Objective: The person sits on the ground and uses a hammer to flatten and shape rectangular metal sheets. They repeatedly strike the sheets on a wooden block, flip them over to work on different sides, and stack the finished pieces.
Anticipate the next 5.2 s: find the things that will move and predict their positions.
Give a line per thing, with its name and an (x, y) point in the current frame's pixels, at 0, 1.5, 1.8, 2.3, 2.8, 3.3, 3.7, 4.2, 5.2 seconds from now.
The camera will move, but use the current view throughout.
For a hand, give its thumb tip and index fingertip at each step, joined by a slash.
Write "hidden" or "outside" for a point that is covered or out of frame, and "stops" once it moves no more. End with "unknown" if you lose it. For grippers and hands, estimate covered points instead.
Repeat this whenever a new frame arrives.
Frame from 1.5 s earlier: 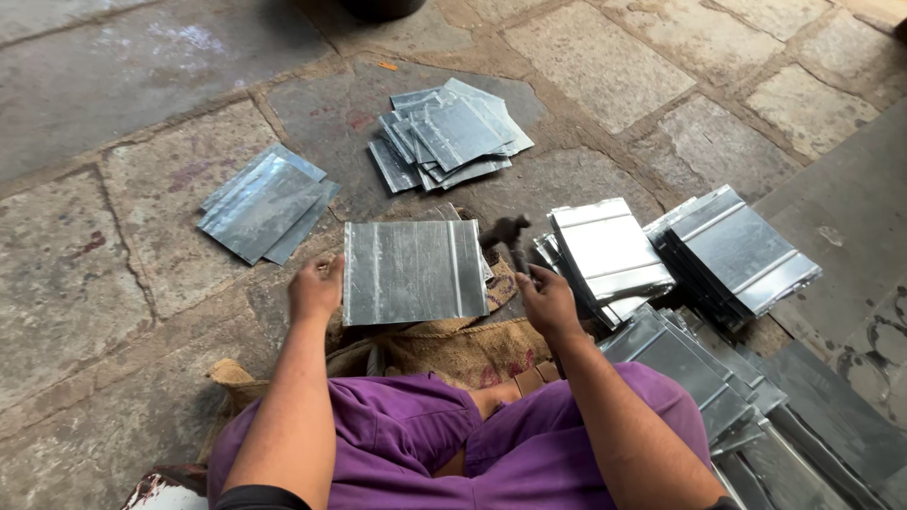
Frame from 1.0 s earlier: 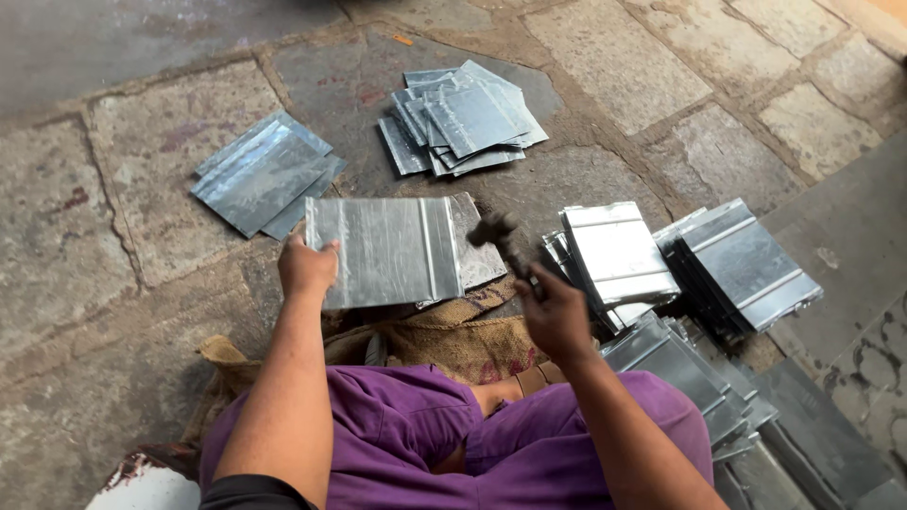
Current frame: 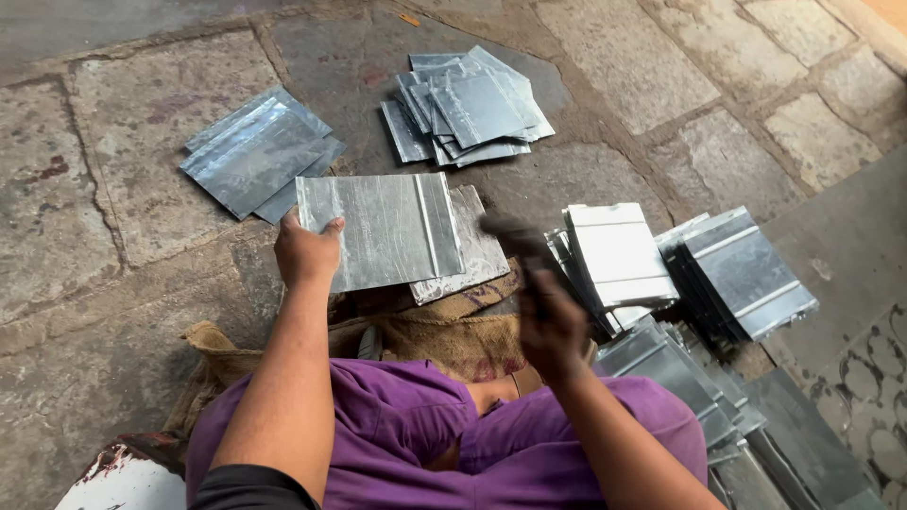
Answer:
rectangular metal sheet: (381, 231) (378, 239) (378, 240) (388, 241) (383, 243) (385, 243) (382, 243) (385, 250) (385, 251)
hammer: (529, 261) (544, 259) (529, 239) (517, 248) (501, 259) (494, 260) (526, 263) (551, 264) (589, 253)
right hand: (520, 290)/(523, 268) (530, 286)/(536, 270) (529, 283)/(532, 261) (527, 275)/(533, 273) (504, 279)/(508, 261) (498, 280)/(501, 268) (525, 285)/(521, 273) (530, 284)/(533, 270) (556, 279)/(564, 257)

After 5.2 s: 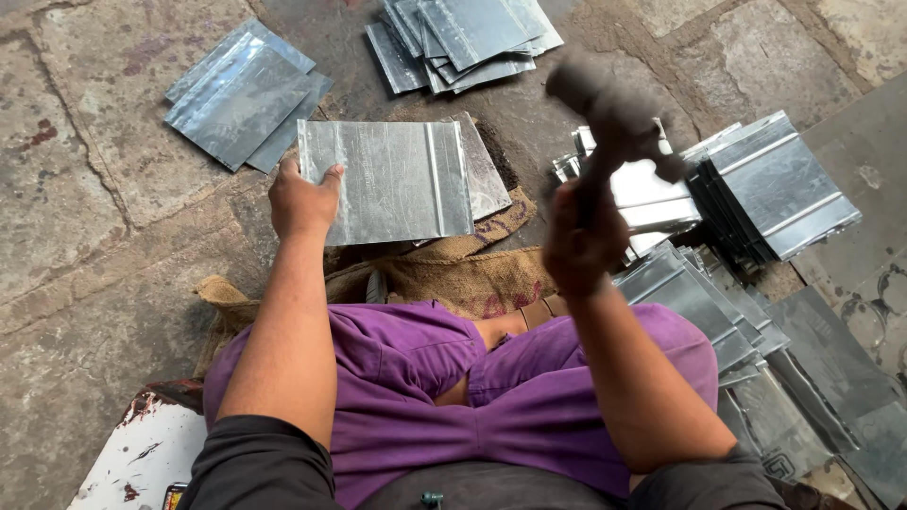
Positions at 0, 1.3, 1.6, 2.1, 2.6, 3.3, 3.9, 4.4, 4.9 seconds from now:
hammer: (598, 163) (498, 172) (549, 157) (556, 155) (561, 146) (507, 163) (509, 144) stops
right hand: (561, 196)/(570, 170) (504, 196)/(515, 169) (531, 195)/(530, 178) (542, 185)/(546, 163) (540, 182)/(547, 156) (510, 182)/(516, 168) (513, 176)/(521, 153) (513, 167)/(516, 157) (504, 165)/(508, 156)

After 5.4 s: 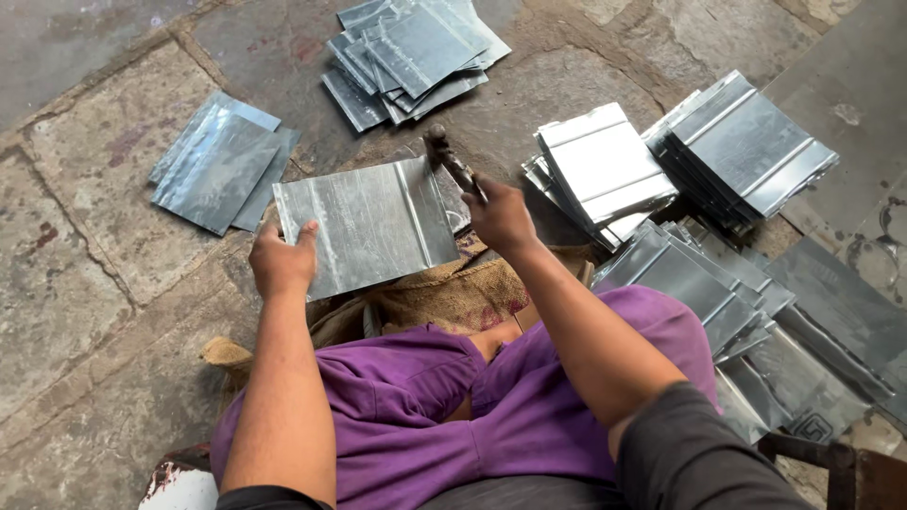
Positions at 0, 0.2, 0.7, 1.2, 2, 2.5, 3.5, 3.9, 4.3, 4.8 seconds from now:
rectangular metal sheet: (366, 227) (371, 230) (385, 224) (396, 243) (399, 237) (400, 238) (396, 238) (400, 239) stops
hammer: (459, 170) (485, 151) (510, 164) (793, 191) (495, 179) (752, 136) (546, 95) (468, 220) (741, 198) (727, 109)
left hand: (316, 223)/(292, 233) (317, 225)/(296, 236) (341, 221)/(302, 227) (358, 229)/(309, 217) (359, 227)/(314, 215) (360, 223)/(315, 212) (356, 224)/(316, 217) (356, 223)/(324, 222) (356, 221)/(318, 222) (354, 219)/(328, 225)
right hand: (463, 194)/(468, 177) (487, 189)/(491, 173) (513, 198)/(513, 192) (700, 215)/(675, 198) (493, 207)/(497, 197) (599, 175)/(580, 176) (552, 173)/(551, 180) (490, 232)/(488, 231) (629, 226)/(621, 187) (663, 162)/(640, 165)

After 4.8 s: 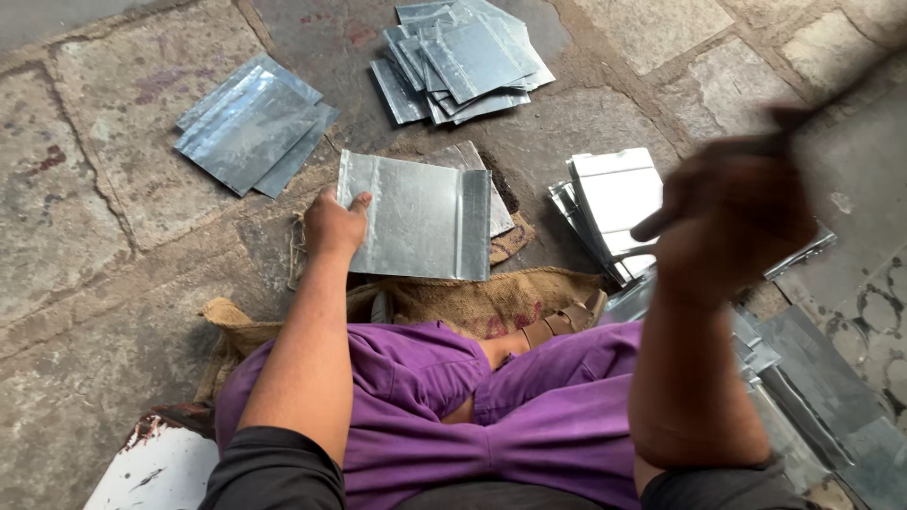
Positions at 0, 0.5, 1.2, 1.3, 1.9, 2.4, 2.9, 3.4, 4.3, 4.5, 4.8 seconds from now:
rectangular metal sheet: (414, 217) (414, 213) (414, 208) (414, 211) (416, 208) (413, 205) (409, 206) (407, 199) (404, 192) stops
hammer: (787, 135) (571, 130) (709, 96) (803, 172) (799, 174) (576, 122) (500, 201) (503, 240) (605, 115) (792, 224) (508, 195)
left hand: (369, 195)/(339, 196) (364, 191)/(341, 196) (359, 189)/(341, 195) (358, 189)/(343, 196) (357, 186)/(345, 201) (350, 185)/(343, 204) (346, 182)/(338, 203) (341, 182)/(336, 201) (333, 179)/(330, 193) (350, 184)/(331, 194) (349, 180)/(327, 189)
right hand: (717, 175)/(692, 176) (576, 192)/(574, 182) (692, 181)/(675, 161) (737, 206)/(736, 166) (726, 193)/(733, 155) (583, 192)/(588, 192) (519, 234)/(521, 235) (516, 246)/(517, 233) (609, 200)/(601, 193) (647, 216)/(649, 199) (528, 240)/(530, 228)

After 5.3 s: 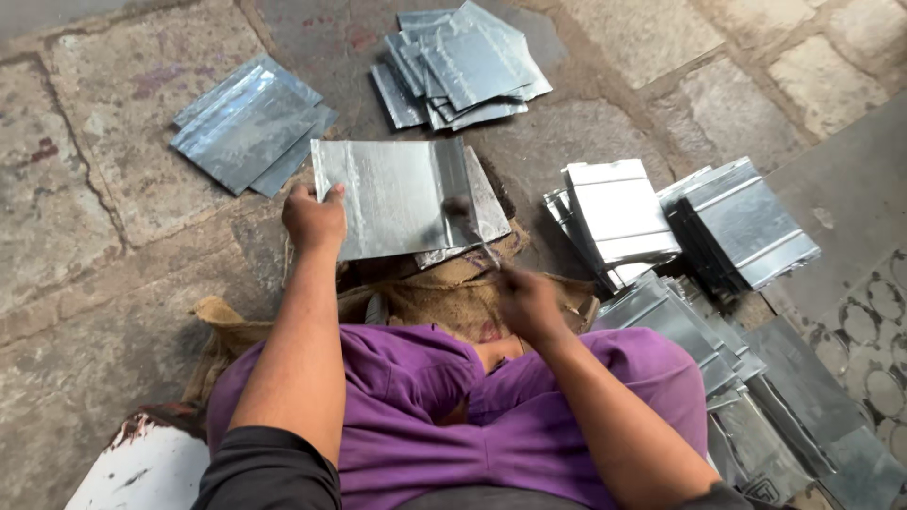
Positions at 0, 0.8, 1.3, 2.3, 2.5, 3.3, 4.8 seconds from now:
rectangular metal sheet: (397, 197) (393, 185) (395, 193) (391, 191) (392, 188) (370, 178) (371, 201)
hammer: (479, 241) (517, 182) (484, 250) (780, 266) (502, 263) (487, 247) (515, 240)
left hand: (339, 187)/(322, 198) (331, 178)/(319, 191) (331, 181)/(322, 195) (321, 182)/(318, 192) (320, 184)/(314, 191) (314, 179)/(299, 186) (329, 192)/(281, 215)
right hand: (505, 262)/(506, 247) (529, 241)/(526, 234) (508, 267)/(508, 260) (622, 270)/(631, 243) (515, 276)/(516, 267) (499, 285)/(502, 281) (517, 273)/(524, 256)

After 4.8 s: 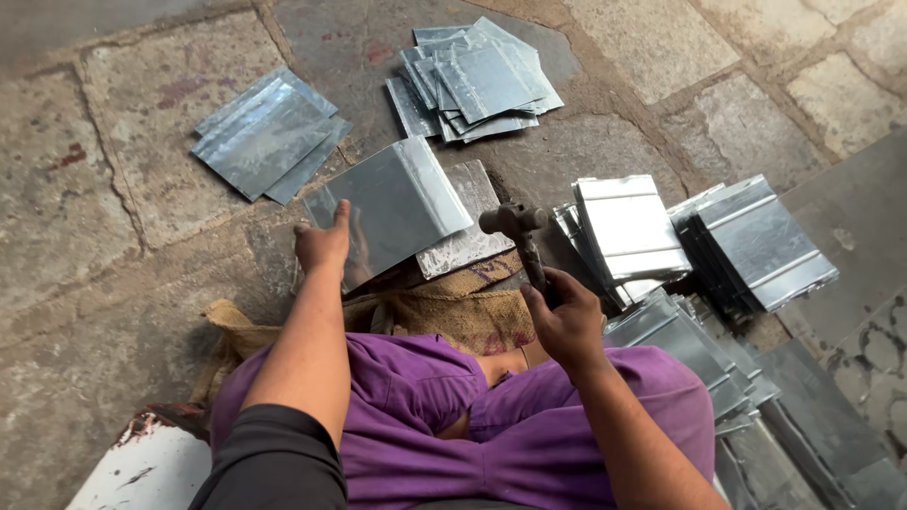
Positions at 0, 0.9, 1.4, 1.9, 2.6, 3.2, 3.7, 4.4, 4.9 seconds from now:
hammer: (527, 255) (659, 188) (547, 206) (522, 227) (605, 200) (644, 188) (534, 197) (720, 189) (573, 171)
left hand: (347, 203)/(300, 223) (370, 195)/(312, 208) (371, 195)/(318, 208) (372, 196)/(315, 206) (370, 199)/(317, 208) (369, 203)/(320, 213) stops
right hand: (528, 288)/(535, 271) (616, 251)/(606, 226) (557, 255)/(552, 236) (528, 256)/(523, 265) (608, 252)/(592, 256) (618, 254)/(602, 243) (551, 240)/(532, 255) (621, 263)/(613, 242) (553, 233)/(558, 229)

